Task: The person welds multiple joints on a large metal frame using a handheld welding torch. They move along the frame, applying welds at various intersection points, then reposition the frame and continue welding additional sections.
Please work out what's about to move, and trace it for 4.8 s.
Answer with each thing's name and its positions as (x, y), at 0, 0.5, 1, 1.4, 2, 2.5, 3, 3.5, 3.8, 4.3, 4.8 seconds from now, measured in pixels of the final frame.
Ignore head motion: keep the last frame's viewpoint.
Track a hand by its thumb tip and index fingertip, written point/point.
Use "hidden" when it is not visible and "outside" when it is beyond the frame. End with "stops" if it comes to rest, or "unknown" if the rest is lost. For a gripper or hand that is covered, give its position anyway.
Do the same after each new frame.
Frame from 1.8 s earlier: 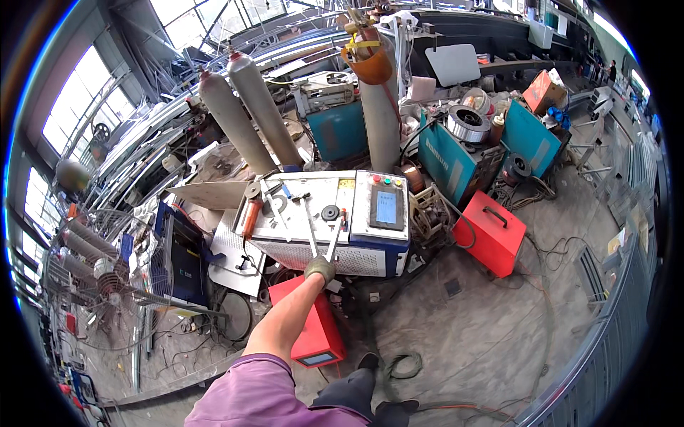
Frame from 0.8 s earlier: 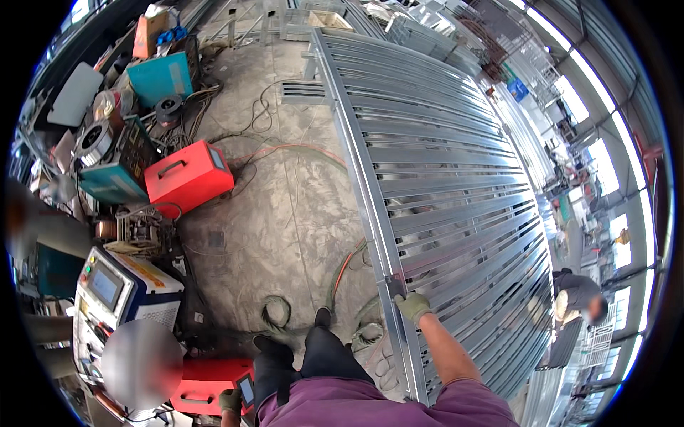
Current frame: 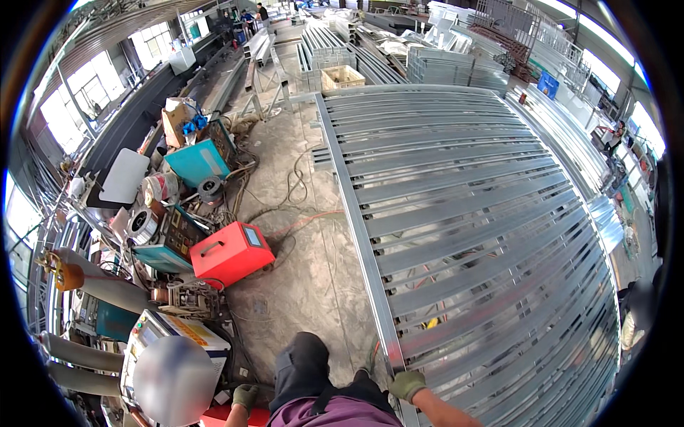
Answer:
small dark metal plate: hidden hidden (390, 355) (389, 350) (387, 342) (389, 366) (376, 326) (358, 324) (346, 323) (331, 372) (218, 340)
left hand: (258, 387)/(257, 388) (274, 311)/(274, 316) (252, 275)/(253, 276) (280, 267)/(279, 270) (258, 283)/(256, 286) (321, 251)/(319, 252) (273, 236)/(268, 238) (304, 232)/(303, 234) (325, 240)/(331, 234) (361, 264)/(370, 262) (367, 266)/(385, 255)
right hand: (386, 380)/(397, 383) (397, 388)/(404, 392) (382, 370)/(388, 374) (372, 353)/(373, 352) (379, 358)/(377, 360) (382, 378)/(382, 384) (361, 327)/(363, 328) (337, 261)/(332, 275) (348, 327)/(342, 335) (324, 375)/(317, 370) (230, 338)/(232, 333)

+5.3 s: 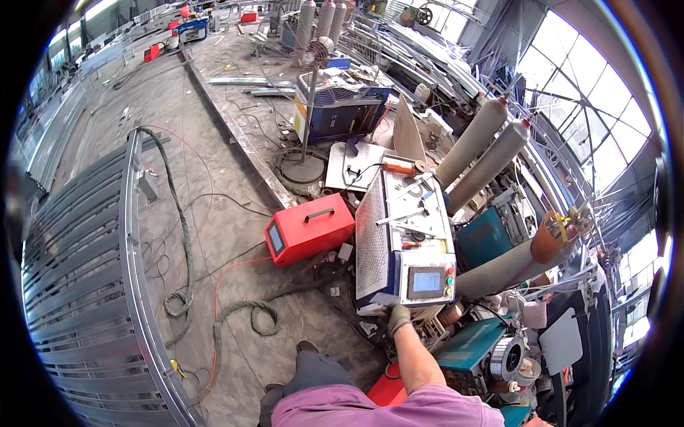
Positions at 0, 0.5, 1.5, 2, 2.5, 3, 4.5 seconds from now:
small dark metal plate: (393, 296) (426, 256) hidden hidden hidden hidden hidden
left hand: (227, 425)/outside (243, 411)/(232, 414) outside outside outside outside (142, 244)/(132, 239)
right hand: (388, 302)/(385, 304) (417, 264)/(413, 264) (318, 304)/(319, 310) (306, 330)/(311, 336) (325, 314)/(326, 321) (331, 321)/(335, 325) (295, 296)/(299, 295)

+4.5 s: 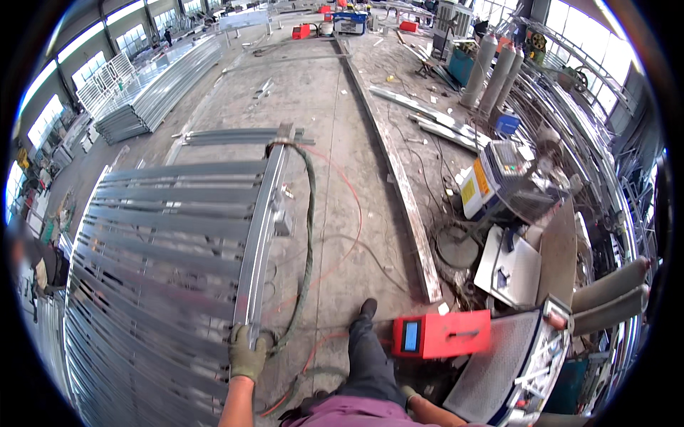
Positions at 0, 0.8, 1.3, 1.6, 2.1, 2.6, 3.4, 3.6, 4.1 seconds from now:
welding torch with green-sleeved hose: (312, 197) (315, 183) (299, 166) (291, 154) (284, 169) (284, 173) (284, 173) (284, 173) hidden
left hand: (262, 341)/(246, 326) (304, 253)/(289, 248) (330, 196)/(317, 200) (326, 162)/(318, 169) (315, 173)/(311, 178) (305, 126)/(302, 134) (266, 149)/(273, 152) (273, 152)/(277, 154) (263, 181)/(266, 183)
right hand: (393, 397)/(396, 395) (426, 302)/(426, 304) (411, 201)/(412, 203) (391, 167)/(392, 169) (401, 151)/(402, 152) (370, 123)/(372, 125) (287, 114)/(289, 115) (259, 112)/(261, 115) (237, 130)/(241, 131)

